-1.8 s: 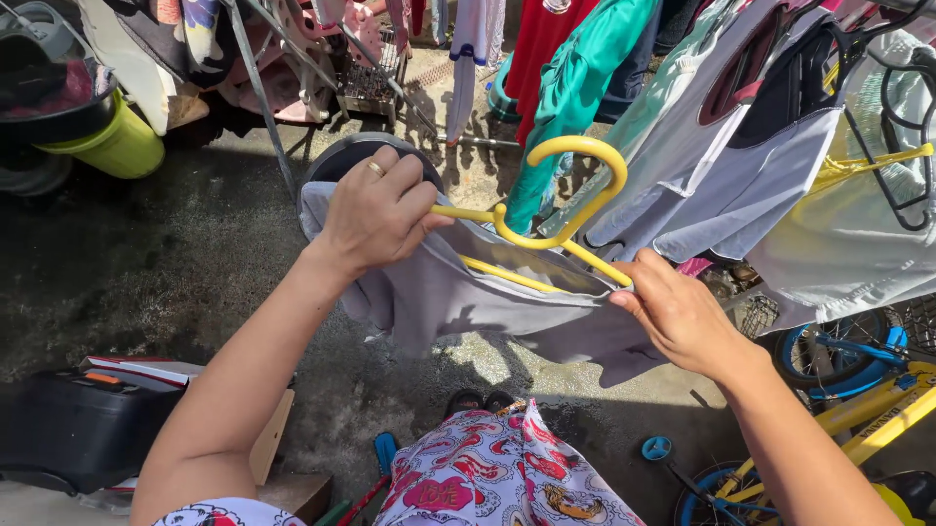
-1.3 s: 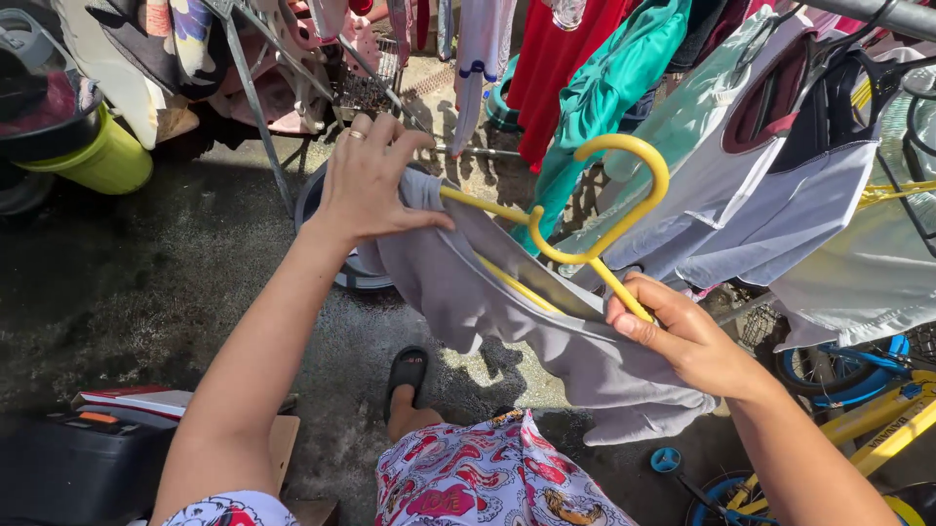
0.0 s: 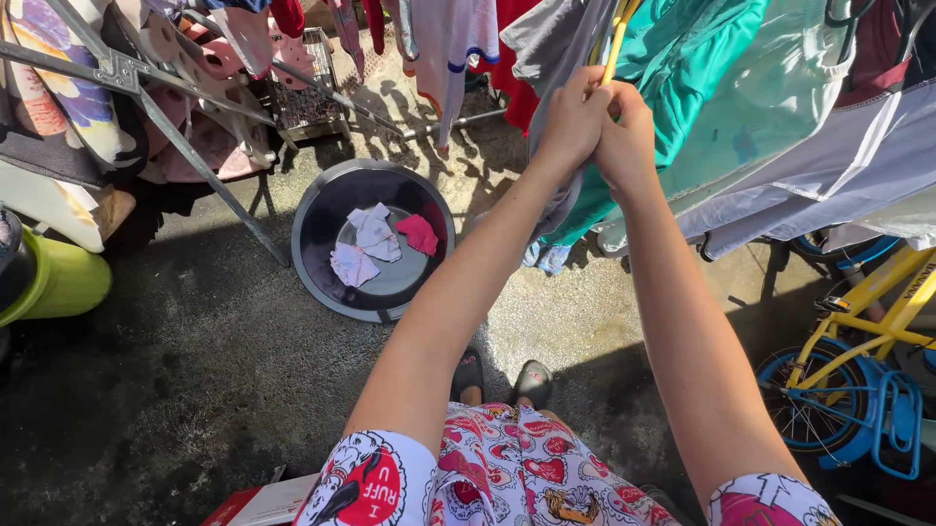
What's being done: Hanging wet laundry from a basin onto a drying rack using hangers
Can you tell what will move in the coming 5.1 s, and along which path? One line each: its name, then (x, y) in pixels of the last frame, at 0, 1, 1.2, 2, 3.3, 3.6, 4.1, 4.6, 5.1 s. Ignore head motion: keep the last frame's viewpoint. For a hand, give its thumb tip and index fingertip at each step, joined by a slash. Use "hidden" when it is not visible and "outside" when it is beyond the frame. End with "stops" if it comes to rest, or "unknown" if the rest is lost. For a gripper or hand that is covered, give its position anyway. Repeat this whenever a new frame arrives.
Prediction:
gray shirt: (553, 66) (664, 214) stops
yellow plastic hanger: (617, 37) hidden hidden hidden outside stops
hot pink shorts: (418, 234) (418, 234) (418, 234) (419, 234) (330, 210) (353, 189) (505, 280) (755, 338) (912, 361)
left hand: (602, 92)/(614, 76) (414, 311)/(413, 304) (388, 314)/(392, 313) (406, 237)/(405, 227) (241, 192)/(247, 187) (279, 204)/(276, 211) (420, 221)/(443, 188) (710, 283)/(746, 282) (894, 314)/outside
right hand: (590, 101)/(587, 91) (414, 320)/(409, 315) (402, 324)/(402, 316) (426, 231)/(423, 217) (373, 157)/(404, 183) (439, 155)/(430, 149) (575, 280)/(566, 256) (853, 399)/(846, 367) outside

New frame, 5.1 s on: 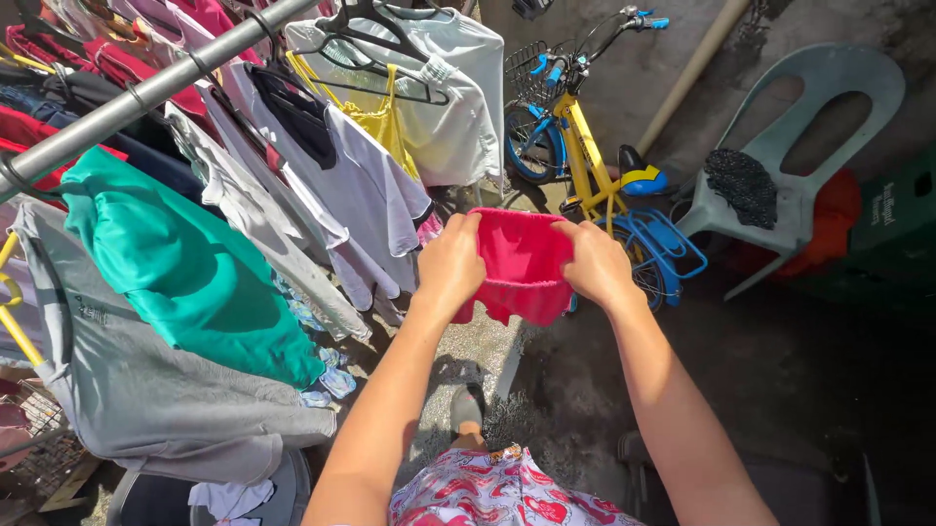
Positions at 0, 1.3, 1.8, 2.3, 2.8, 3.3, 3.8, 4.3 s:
hot pink shorts: (519, 266) (490, 181) (476, 161) (512, 140) (503, 184) (449, 338) (442, 372) (527, 224)
black plastic hanger: hidden outside outside (516, 59) (495, 46) (422, 338) (425, 403) (514, 178)
left hand: (469, 258)/(477, 220) (481, 188)/(463, 162) (461, 154)/(450, 134) (488, 104)/(485, 113) (496, 73)/(482, 100) (444, 376)/(422, 361) (421, 442)/(411, 462) (498, 199)/(485, 218)
right hand: (574, 268)/(554, 228) outside outside (579, 20)/(549, 23) (558, 61)/(541, 60) (462, 200)/(457, 215) (478, 266)/(442, 268) (554, 136)/(532, 144)

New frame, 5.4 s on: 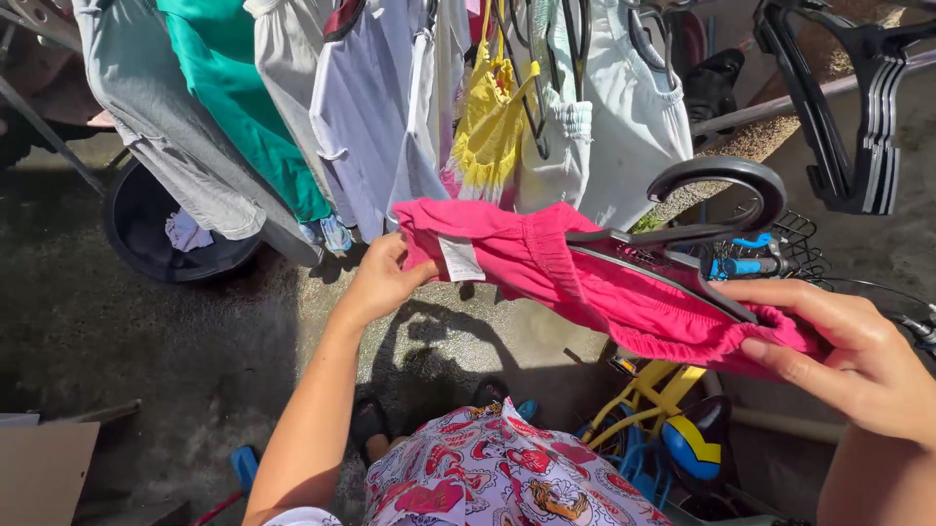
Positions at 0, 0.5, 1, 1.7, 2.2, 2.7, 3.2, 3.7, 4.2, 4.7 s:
hot pink shorts: (585, 285) (320, 247) (20, 162) outside outside outside stops
black plastic hanger: (658, 248) (265, 185) outside outside outside hidden hidden hidden hidden hidden
small white tank top: (228, 205) (228, 205) (228, 205) (228, 205) (228, 205) (228, 205) (228, 205) (242, 208) (254, 248) (175, 179)
left hand: (439, 262)/(440, 254) (179, 254)/(133, 239) (44, 171)/(3, 134) outside (64, 20)/outside (103, 188)/(112, 178) (208, 248)/(211, 244) (261, 208)/(251, 196) (264, 261)/(265, 248) (177, 204)/(181, 189)
right hand: (755, 345)/(724, 290) (383, 270)/(362, 224) (48, 203)/(40, 137) outside (38, 26)/outside (97, 187)/(85, 176) (234, 248)/(238, 239) (267, 239)/(272, 229) (262, 244)/(286, 245) (199, 196)/(207, 193)

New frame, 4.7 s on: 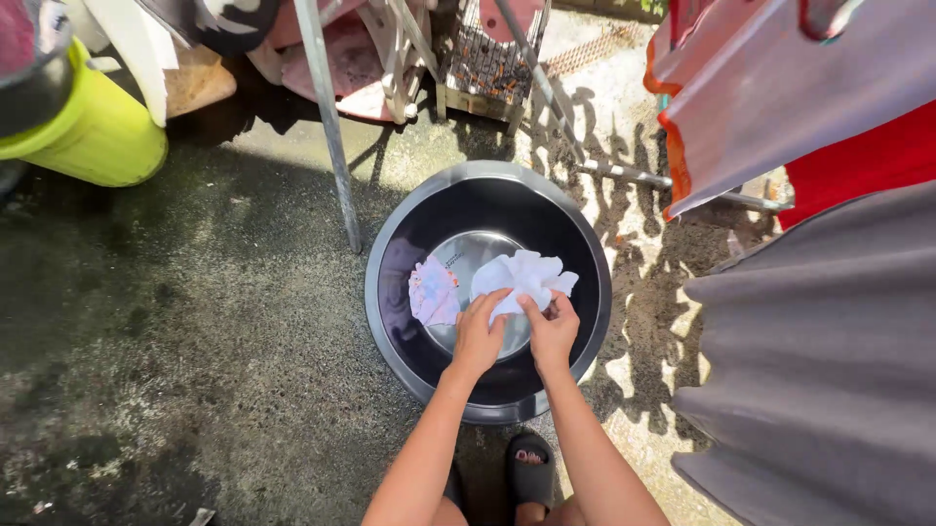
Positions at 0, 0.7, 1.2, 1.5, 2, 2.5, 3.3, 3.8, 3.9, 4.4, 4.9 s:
small white tank top: (522, 282) outside hidden hidden hidden hidden hidden hidden hidden hidden hidden
right hand: (520, 296)/(532, 294) outside unknown

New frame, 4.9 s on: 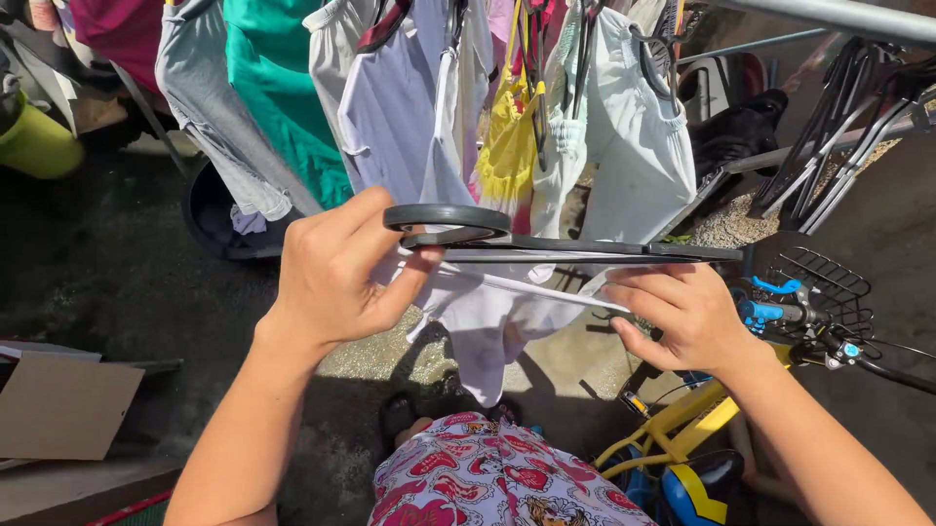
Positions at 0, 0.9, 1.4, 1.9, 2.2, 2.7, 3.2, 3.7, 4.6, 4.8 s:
small white tank top: (490, 314) (198, 332) (111, 211) (125, 96) outside outside outside outside stops
black plastic hanger: (490, 244) (99, 284) (12, 126) outside outside outside outside outside stops
pale pink printed top: (249, 221) (249, 221) (249, 221) (249, 221) (249, 221) (249, 221) (249, 221) (249, 221) (250, 218) (250, 201)
left hand: (427, 240)/(405, 243) (39, 283)/(38, 298) outside (73, 34)/(87, 34) outside outside (99, 30)/outside (190, 185)/(196, 184) (260, 232)/(262, 234) (244, 207)/(242, 201)
right hand: (617, 318)/(606, 295) (129, 401)/(132, 380) (106, 182)/(97, 156) (46, 43)/(66, 28) outside (109, 5)/outside (67, 26)/outside (186, 185)/(186, 179) (272, 240)/(279, 229) (249, 218)/(264, 203)

